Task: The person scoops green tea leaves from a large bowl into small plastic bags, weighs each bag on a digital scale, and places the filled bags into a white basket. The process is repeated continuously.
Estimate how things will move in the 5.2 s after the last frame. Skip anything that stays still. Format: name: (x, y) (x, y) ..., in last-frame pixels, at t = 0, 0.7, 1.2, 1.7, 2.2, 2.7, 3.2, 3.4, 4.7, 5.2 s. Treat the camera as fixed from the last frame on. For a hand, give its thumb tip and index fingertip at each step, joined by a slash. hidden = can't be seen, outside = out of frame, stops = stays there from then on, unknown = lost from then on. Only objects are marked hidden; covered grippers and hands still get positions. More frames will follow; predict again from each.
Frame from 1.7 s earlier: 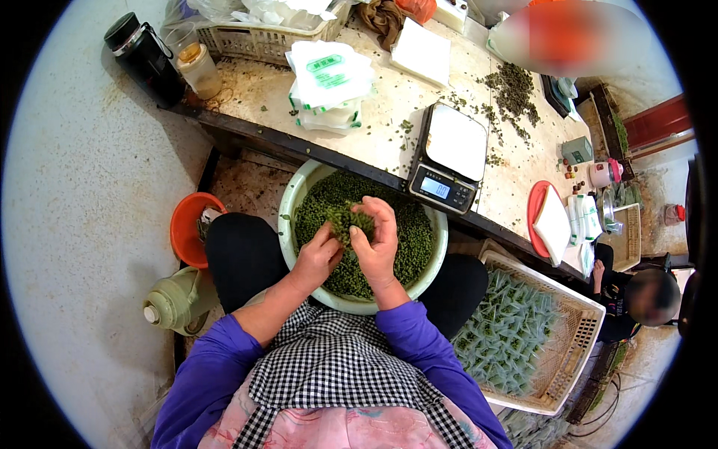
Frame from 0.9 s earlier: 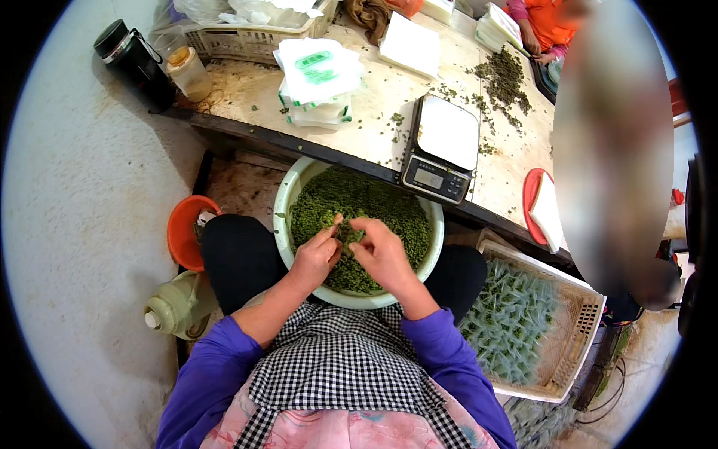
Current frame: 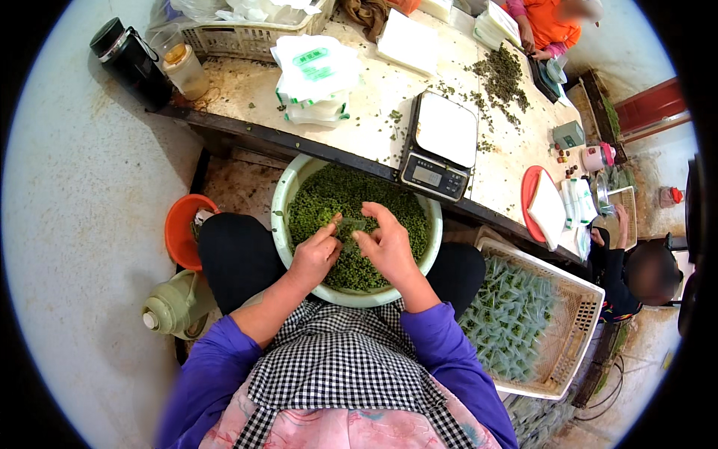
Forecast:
small clear plastic bag: (350, 230) (349, 231) (367, 225) (347, 211) (347, 214) (355, 226) (354, 219) (349, 213) (445, 130) (445, 130)
left hand: (337, 248)/(335, 245) (338, 246)/(336, 243) (333, 222)/(323, 200) (322, 216)/(323, 207) (325, 216)/(325, 206) (338, 224)/(340, 214) (334, 221)/(339, 212) (329, 220)/(334, 210) (376, 220)/(367, 211) (385, 234)/(386, 229)
right hand: (357, 237)/(365, 208) (358, 228)/(364, 210) (379, 223)/(385, 220) (406, 227)/(417, 217) (399, 226)/(408, 217) (378, 234)/(373, 217) (375, 228)/(383, 215) (411, 227)/(416, 220) (447, 198)/(445, 195) (383, 245)/(386, 227)

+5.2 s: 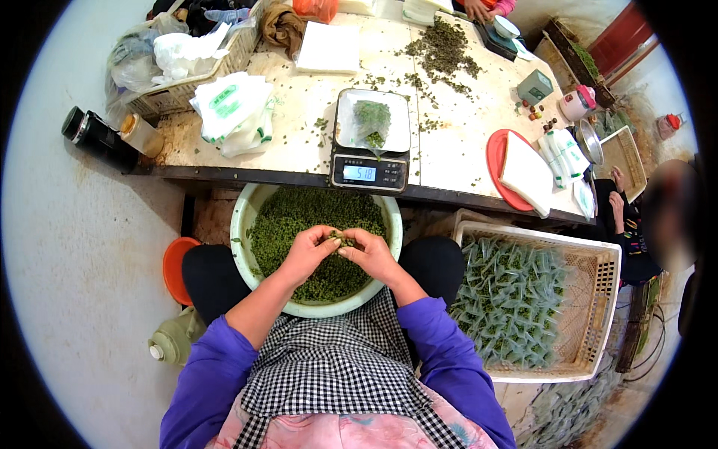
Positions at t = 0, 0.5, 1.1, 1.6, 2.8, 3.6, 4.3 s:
small clear plastic bag: (371, 122) (371, 122) (371, 122) (371, 122) (372, 123) (315, 244) (308, 233)
left hand: (338, 241)/(340, 235) (336, 225)/(338, 220) (339, 231)/(340, 229) (369, 147)/(371, 135) (346, 266)/(345, 259) (325, 261)/(316, 237) (316, 253)/(306, 227)
right hand: (340, 252)/(342, 233) (356, 240)/(361, 224) (359, 239)/(363, 235) (360, 242)/(361, 228) (383, 147)/(391, 127) (324, 189)/(328, 187) (317, 167)/(318, 166)

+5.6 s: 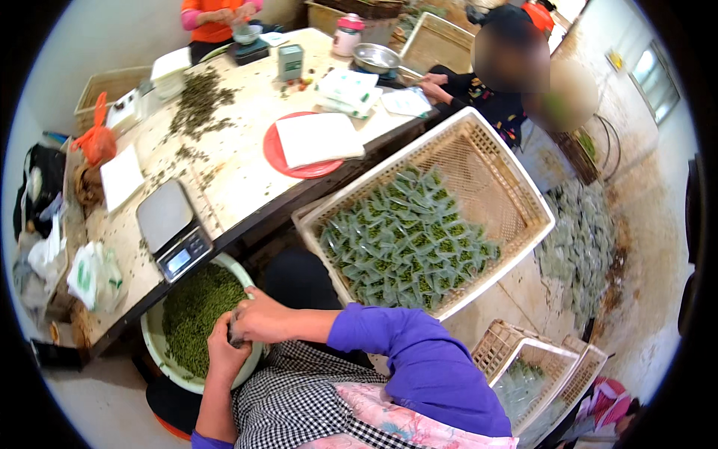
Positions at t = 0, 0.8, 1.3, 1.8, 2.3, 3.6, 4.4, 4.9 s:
small clear plastic bag: (236, 330) (490, 251) hidden hidden hidden hidden hidden hidden
small clear plastic bag: hidden hidden (81, 275) (83, 276) (108, 296) (175, 345) (197, 333) (200, 335)
left hand: (244, 337)/(229, 314) (223, 325)/(219, 310) (104, 295)/(98, 289) (108, 296)/(104, 300) (128, 308)/(123, 311) (184, 349)/(180, 350) (210, 341)/(201, 341) (211, 345)/(204, 343)
right hand: (250, 335)/(252, 333) (464, 218)/(466, 217) (250, 213)/(249, 210) (111, 282)/(99, 255) (122, 289)/(121, 280) (238, 330)/(221, 320) (182, 310)/(181, 284) (185, 329)/(175, 310)

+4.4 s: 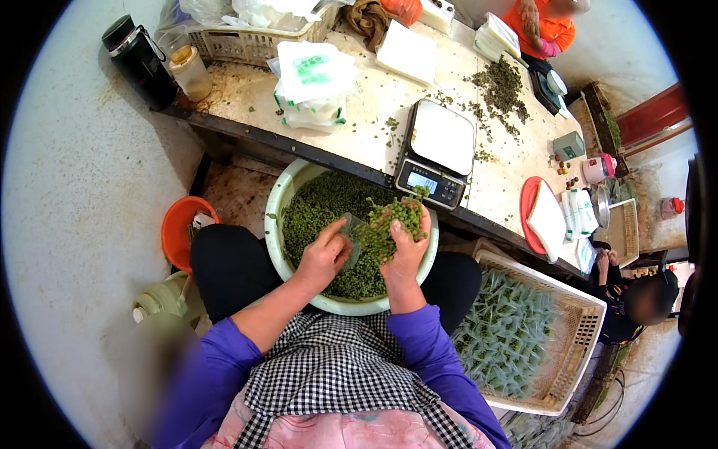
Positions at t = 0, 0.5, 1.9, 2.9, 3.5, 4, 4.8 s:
small clear plastic bag: (351, 238) (351, 242) (350, 244) (397, 188) (440, 126) stops
left hand: (347, 252)/(343, 245) (342, 254)/(342, 248) (339, 263)/(340, 261) (324, 237)/(322, 231) (359, 221)/(351, 218) (371, 228)/(368, 222) (422, 151)/(421, 140)
right hand: (391, 221)/(407, 200) (367, 234)/(377, 210) (358, 246)/(365, 234) (421, 189)/(427, 191) (428, 216)/(428, 211) (401, 239)/(405, 230) (397, 244)/(400, 236)

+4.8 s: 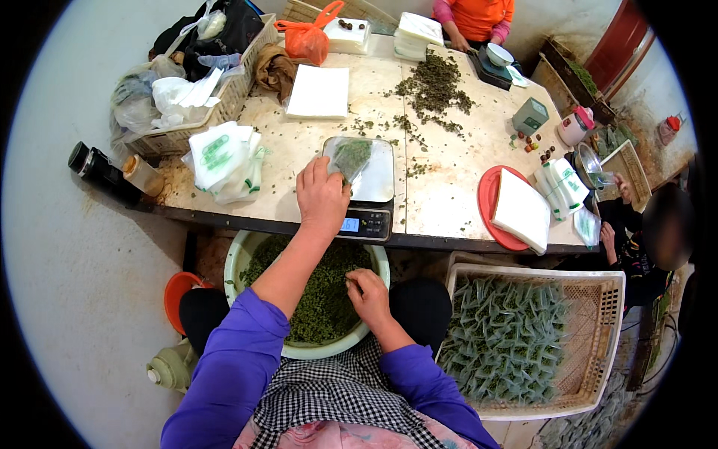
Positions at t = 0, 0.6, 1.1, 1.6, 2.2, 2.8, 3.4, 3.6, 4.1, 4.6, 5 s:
small clear plastic bag: (351, 157) (355, 157) (355, 157) (356, 157) (312, 237) (319, 328) (354, 321) (508, 304) (549, 385) hidden hidden
left hand: (345, 190)/(340, 180) (336, 240)/(332, 238) (326, 293)/(322, 289) (322, 293)/(321, 283) (298, 273)/(279, 243) (316, 335)/(315, 309) (342, 321)/(350, 298) (354, 321)/(372, 296) (340, 316)/(355, 303) (237, 202)/(233, 193) (235, 181)/(230, 182)
right hand: (350, 284)/(350, 276) (358, 261)/(363, 244) (348, 282)/(350, 277) (357, 177)/(373, 154) (333, 238)/(335, 222) (322, 361)/(323, 325) (358, 332)/(361, 328) (500, 315)/(500, 314) (551, 345)/(554, 345) (493, 238)/(495, 235) (285, 184)/(288, 170)

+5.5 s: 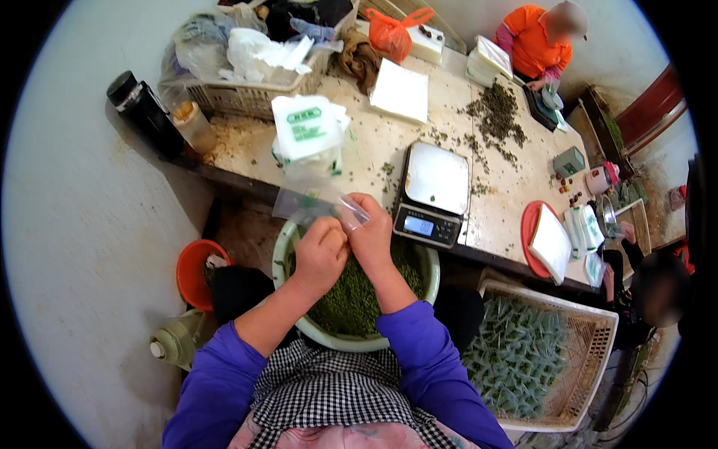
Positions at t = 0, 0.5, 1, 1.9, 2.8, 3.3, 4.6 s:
small clear plastic bag: (317, 207) (352, 308) (335, 265) (363, 283) (363, 288) (360, 286) (416, 187)
left hand: (342, 239)/(338, 241) (334, 326)/(338, 321) (328, 276)/(326, 276) (354, 295)/(354, 291) (358, 305)/(358, 303) (356, 303)/(353, 294) (355, 277)/(351, 267)
right hand: (343, 209)/(349, 201) (366, 308)/(364, 298) (367, 304)/(364, 282) (389, 271)/(403, 250) (369, 291)/(373, 263) (368, 284)/(371, 268) (421, 241)/(422, 234)

